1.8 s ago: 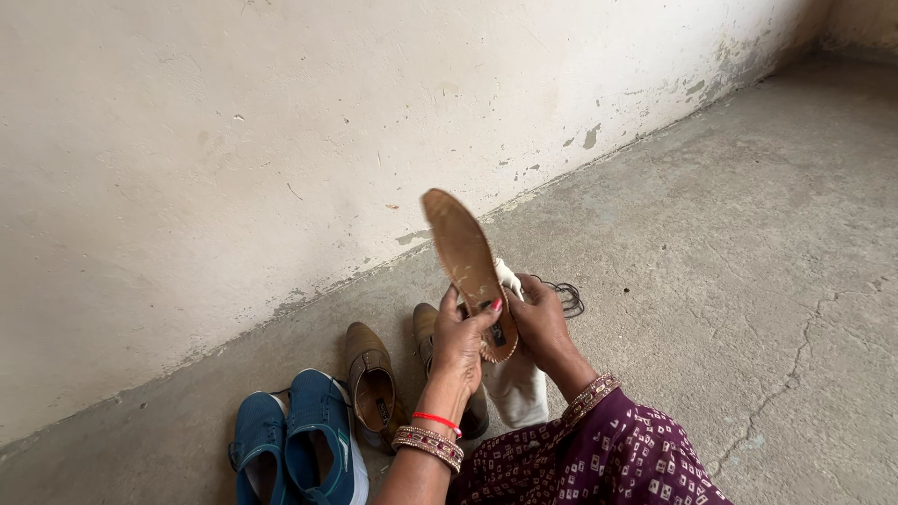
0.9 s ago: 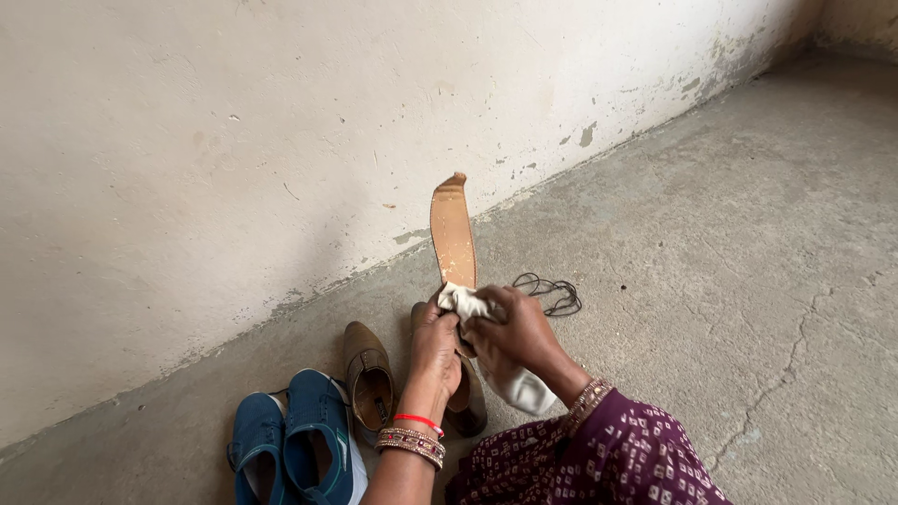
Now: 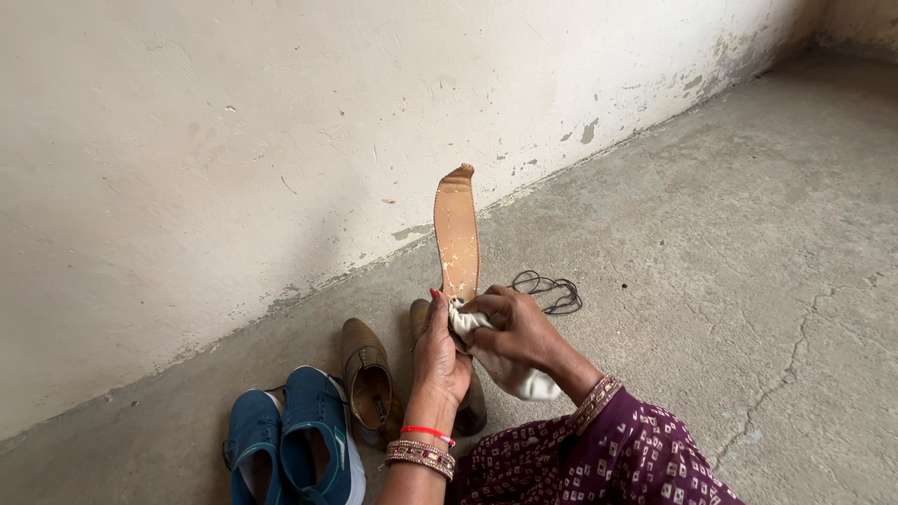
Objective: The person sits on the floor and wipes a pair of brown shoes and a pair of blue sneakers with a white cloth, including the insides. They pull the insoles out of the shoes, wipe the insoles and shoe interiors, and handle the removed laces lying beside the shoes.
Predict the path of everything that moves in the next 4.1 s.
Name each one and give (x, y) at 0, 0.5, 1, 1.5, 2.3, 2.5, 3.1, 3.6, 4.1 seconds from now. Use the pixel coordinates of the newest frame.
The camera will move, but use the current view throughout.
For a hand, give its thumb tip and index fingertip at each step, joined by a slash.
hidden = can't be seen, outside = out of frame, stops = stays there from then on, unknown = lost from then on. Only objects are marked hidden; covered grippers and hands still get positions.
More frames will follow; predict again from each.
tan insole with grey underside: (459, 267) (450, 281) (465, 285) (476, 309) (462, 331) (479, 342) (478, 357) (486, 372) (488, 366)
white cloth: (498, 351) (492, 366) (504, 319) (505, 314) (512, 344) (500, 304) (507, 314) (524, 333) (524, 329)
left hand: (436, 294)/(452, 285) (418, 308)/(436, 298) (444, 317)/(462, 309) (452, 335)/(472, 322) (459, 325)/(455, 318) (476, 333)/(473, 307) (480, 335)/(474, 286) (504, 327)/(508, 282) (500, 327)/(502, 282)
right hand: (475, 339)/(464, 315) (466, 355)/(450, 329) (503, 284)/(502, 259) (501, 297)/(502, 274) (487, 319)/(484, 299) (493, 291)/(500, 264) (490, 287)/(493, 258) (521, 283)/(526, 263) (523, 281)/(531, 263)

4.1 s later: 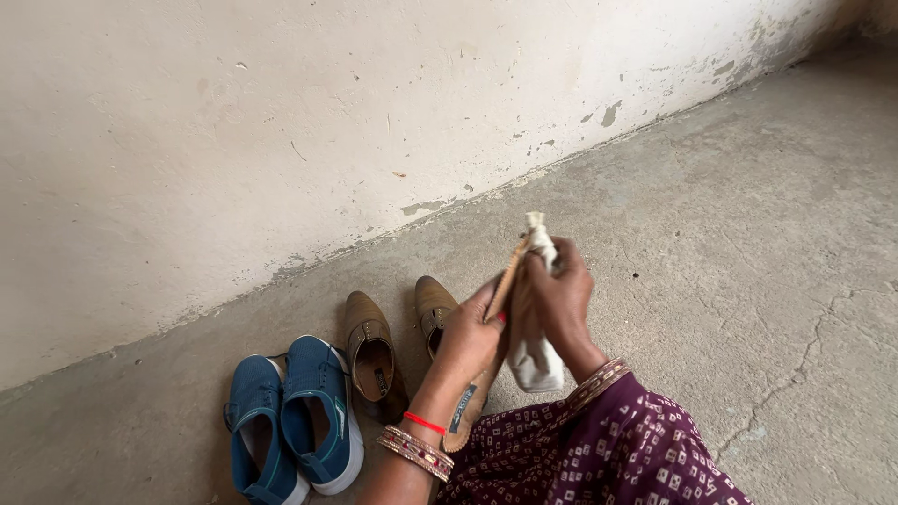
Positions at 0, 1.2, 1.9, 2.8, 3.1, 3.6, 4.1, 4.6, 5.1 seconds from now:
tan insole with grey underside: (492, 345) (492, 343) (492, 348) (473, 344) (463, 344) (399, 346) (390, 385) (415, 393) (403, 401)
white cloth: (532, 311) (525, 312) (539, 314) (493, 317) (504, 337) (529, 317) (529, 346) (505, 331) (505, 331)
left hand: (508, 307)/(513, 262) (497, 313)/(495, 274) (505, 313)/(499, 268) (449, 292)/(462, 289) (441, 295)/(457, 290) (391, 305)/(406, 299) (376, 359)/(388, 342) (401, 370)/(414, 359) (387, 348)/(387, 339)
right hand: (534, 263)/(543, 246) (517, 271)/(523, 251) (535, 257)/(541, 241) (468, 304)/(468, 281) (479, 306)/(476, 280) (515, 281)/(518, 265) (478, 309)/(478, 302) (407, 313)/(405, 315) (398, 319)/(396, 321)

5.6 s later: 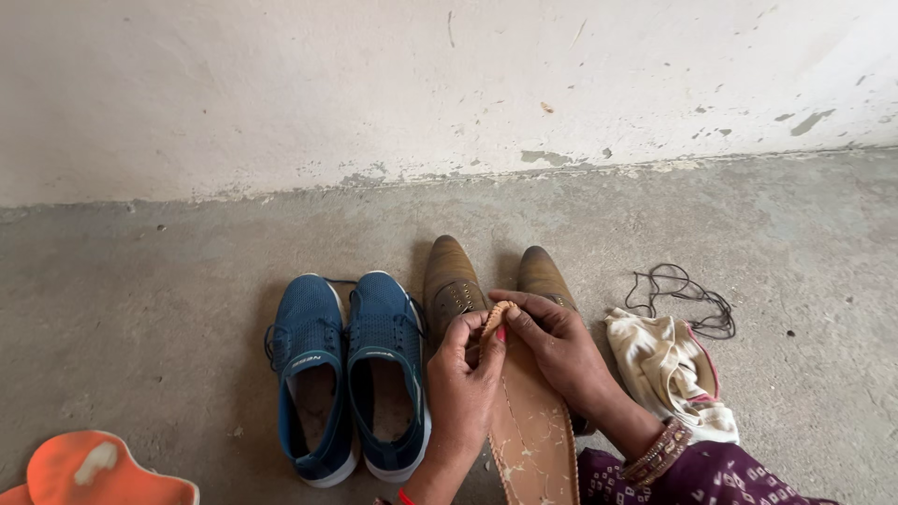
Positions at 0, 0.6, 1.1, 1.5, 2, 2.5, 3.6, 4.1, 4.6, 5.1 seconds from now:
tan insole with grey underside: (529, 428) (517, 427) (521, 442) (528, 437) (530, 437) (523, 439) (525, 367) (492, 371) (478, 344) (496, 341)
left hand: (499, 332)/(497, 317) (489, 320)/(488, 317) (490, 333)/(487, 317) (487, 341)/(495, 322) (495, 339)/(504, 335) (463, 314)/(468, 314) (458, 305)/(482, 284) (433, 300)/(436, 284) (410, 298)/(435, 279) (442, 302)/(475, 288)
right hand: (510, 313)/(492, 302) (504, 324)/(505, 310) (508, 342)/(501, 312) (507, 344)/(497, 320) (511, 338)/(496, 316) (486, 356)/(491, 315) (493, 363)/(513, 323) (470, 420)/(493, 320) (486, 379)/(494, 352) (491, 356)/(481, 355)

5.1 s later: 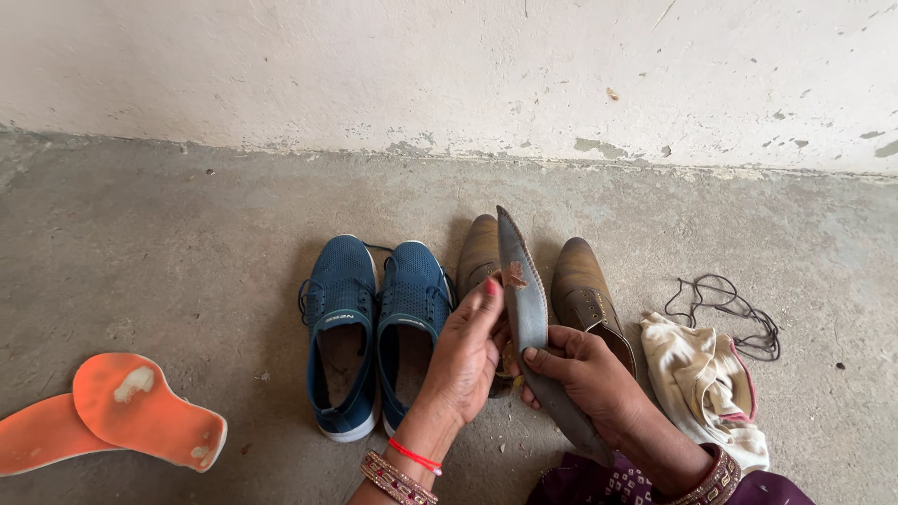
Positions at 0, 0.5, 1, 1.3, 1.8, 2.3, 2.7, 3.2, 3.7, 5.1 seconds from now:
tan insole with grey underside: (535, 337) (519, 343) (533, 340) (494, 314) (491, 303) (468, 280) (466, 279) (471, 269) (527, 322) (593, 399)
left hand: (487, 288)/(520, 279) (497, 292)/(511, 280) (519, 302)/(538, 303) (474, 280)/(494, 279) (472, 271)/(489, 266) (447, 262)/(461, 252) (450, 264)/(463, 253) (467, 269)/(474, 263) (525, 316)/(524, 305) (577, 395)/(569, 347)
right hand: (526, 351)/(515, 349) (519, 350)/(514, 346) (526, 347)/(525, 332) (515, 369)/(507, 361) (521, 370)/(514, 360) (518, 371)/(512, 358) (529, 358)/(520, 355) (512, 368)/(526, 317) (553, 328)/(553, 329) (608, 383)/(619, 347)

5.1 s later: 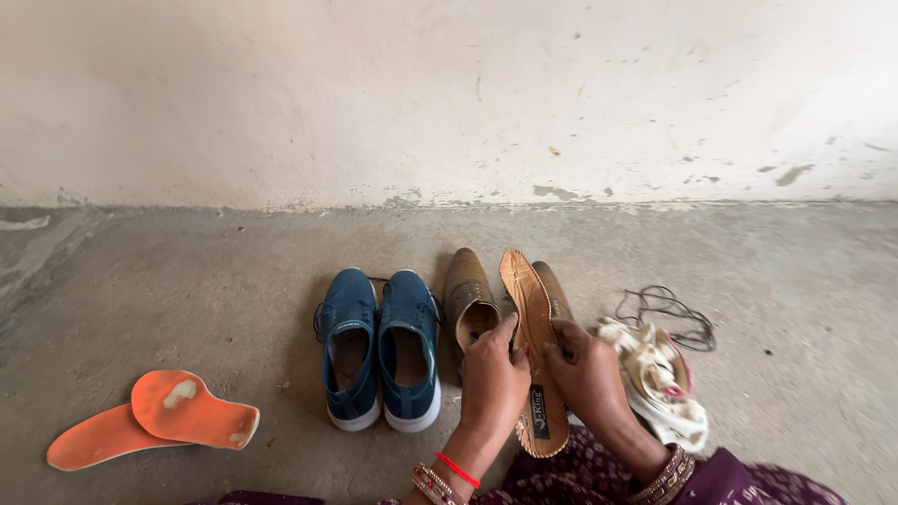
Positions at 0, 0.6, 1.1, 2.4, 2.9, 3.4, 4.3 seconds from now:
tan insole with grey underside: (535, 353) (605, 432) (602, 414) (577, 376) (578, 368) stops
left hand: (520, 347)/(512, 315) (599, 421)/(591, 389) (596, 408)/(591, 381) (577, 362)/(573, 359) (574, 373)/(567, 362) (572, 357)/(565, 358) (575, 357)/(566, 362)
right hand: (546, 343)/(554, 319) (618, 420)/(618, 398) (611, 402)/(610, 390) (586, 358)/(586, 354) (594, 377)/(597, 375) (593, 362)/(592, 361) (597, 362)/(593, 359)

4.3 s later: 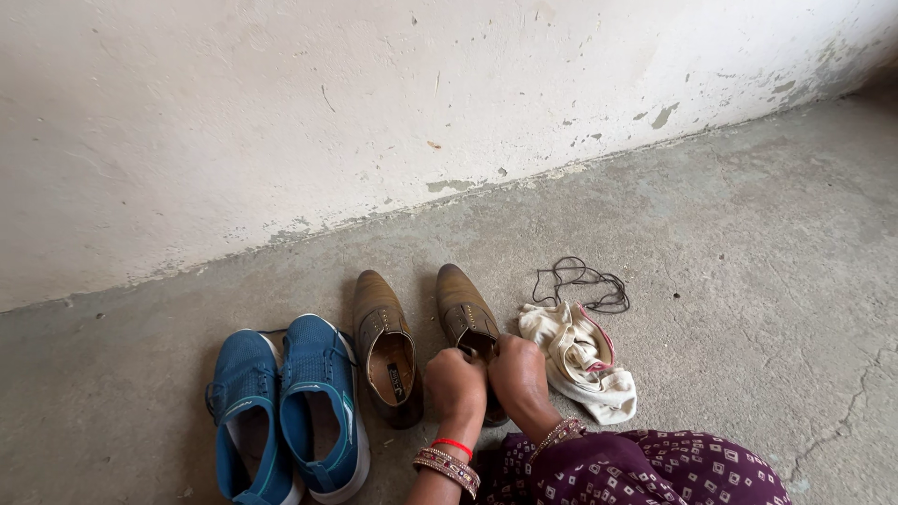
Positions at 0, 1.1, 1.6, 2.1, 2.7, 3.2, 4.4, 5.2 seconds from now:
left hand: (475, 357)/(469, 365) (490, 361)/(484, 360) (497, 353)/(487, 354) (493, 351)/(492, 346) (493, 388)/(497, 398) (487, 394)/(491, 389) (480, 420)/(487, 407) (503, 412)/(503, 411)
right hand: (500, 355)/(497, 351) (509, 365)/(504, 351) (506, 378)/(513, 368) (510, 377)/(510, 369) (524, 374)/(521, 370) (526, 354)/(522, 352) (474, 360)/(476, 365) (482, 368)/(486, 374)

